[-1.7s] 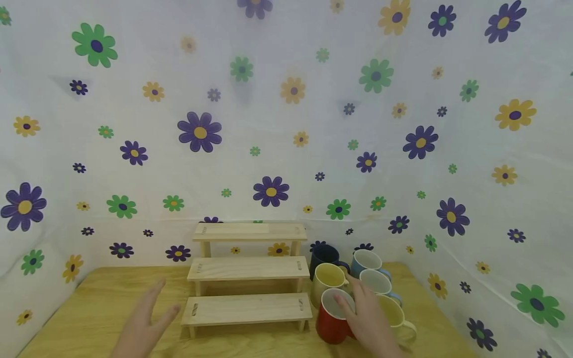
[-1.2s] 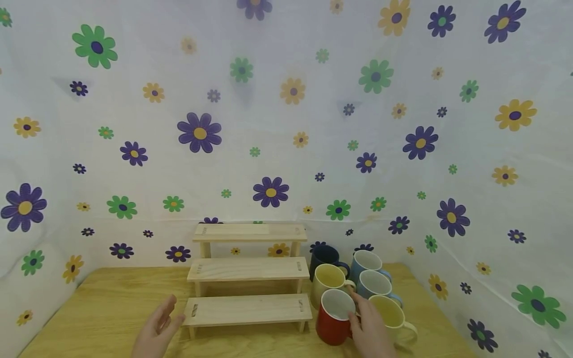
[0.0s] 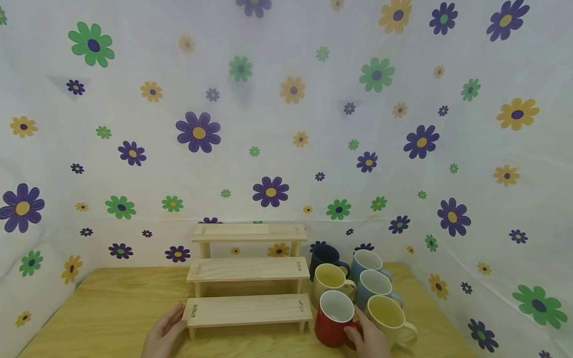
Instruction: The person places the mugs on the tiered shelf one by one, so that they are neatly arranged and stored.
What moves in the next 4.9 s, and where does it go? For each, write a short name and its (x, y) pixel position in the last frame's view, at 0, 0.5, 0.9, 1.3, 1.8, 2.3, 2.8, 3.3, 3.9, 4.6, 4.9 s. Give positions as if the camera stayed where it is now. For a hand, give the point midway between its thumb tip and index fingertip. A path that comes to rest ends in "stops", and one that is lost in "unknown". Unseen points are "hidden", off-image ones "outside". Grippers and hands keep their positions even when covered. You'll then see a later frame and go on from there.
red mug with white inside: (334, 318) (334, 318) (334, 317) (334, 318) (334, 318) (332, 320) (331, 304) (316, 288) (284, 270) (255, 248) (244, 238)
right hand: (348, 312) (347, 319) (348, 319) (347, 319) (349, 320) (350, 314) (348, 298) (334, 279) (304, 259) (275, 234) (264, 223)

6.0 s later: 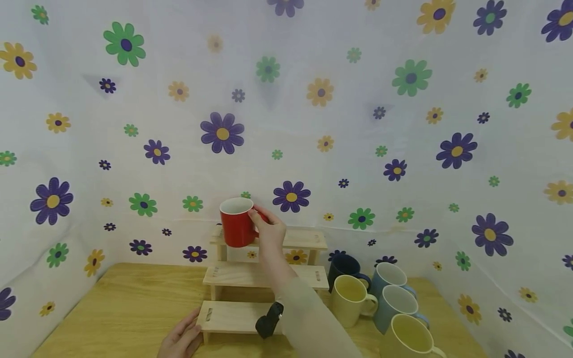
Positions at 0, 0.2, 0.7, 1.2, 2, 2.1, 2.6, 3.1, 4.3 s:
right hand: (255, 206) (255, 203) (261, 204) (265, 207) (272, 249) (275, 258) (291, 279) (304, 299) (387, 320)

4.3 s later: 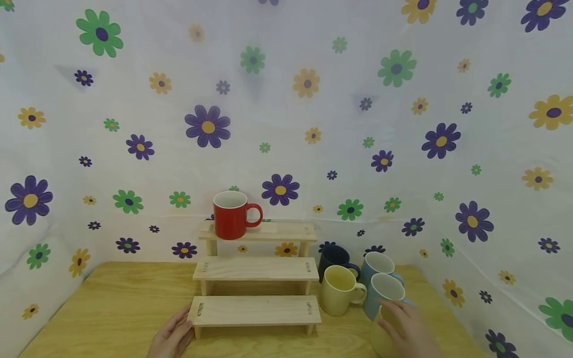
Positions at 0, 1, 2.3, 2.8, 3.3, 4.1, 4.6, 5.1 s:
yellow mug: (385, 332) hidden (395, 329) (389, 330) (381, 325) (355, 295) (320, 253) (296, 227)

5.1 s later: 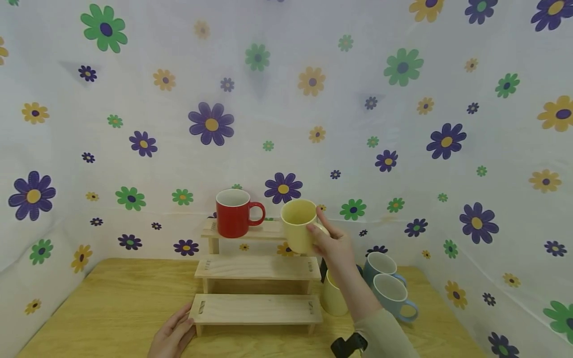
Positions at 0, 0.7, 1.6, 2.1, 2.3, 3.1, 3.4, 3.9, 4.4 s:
yellow mug: (299, 227) (284, 212) (287, 211) stops
right hand: (314, 214) (295, 198) (302, 197) (305, 199) (306, 199) (316, 217) (326, 234) (344, 266) (352, 274)

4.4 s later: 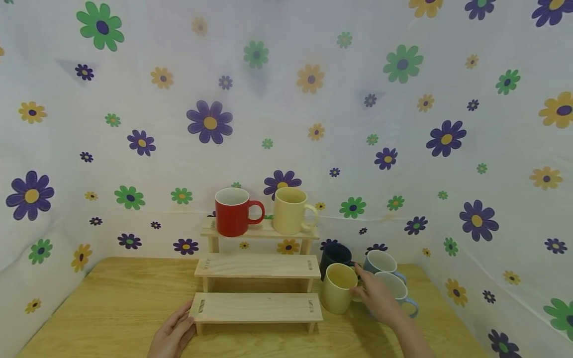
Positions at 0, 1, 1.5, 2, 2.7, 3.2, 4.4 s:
yellow mug: (339, 288) (337, 293) (336, 293) (336, 293) (334, 293) (343, 291) (274, 264)
right hand: (352, 272) (347, 280) (348, 280) (348, 282) (346, 282) (356, 278) (291, 251)

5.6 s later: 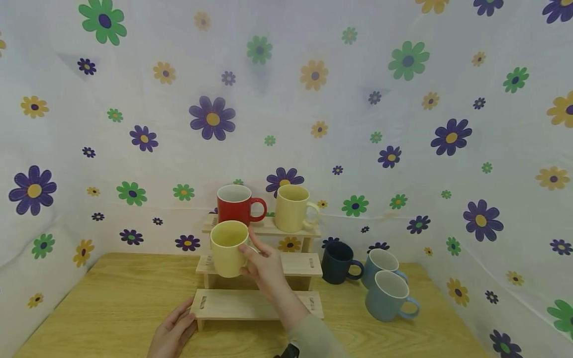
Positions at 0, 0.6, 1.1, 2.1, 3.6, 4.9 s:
right hand: (247, 235) (248, 235) (249, 232) (262, 241) (342, 249) (338, 257)

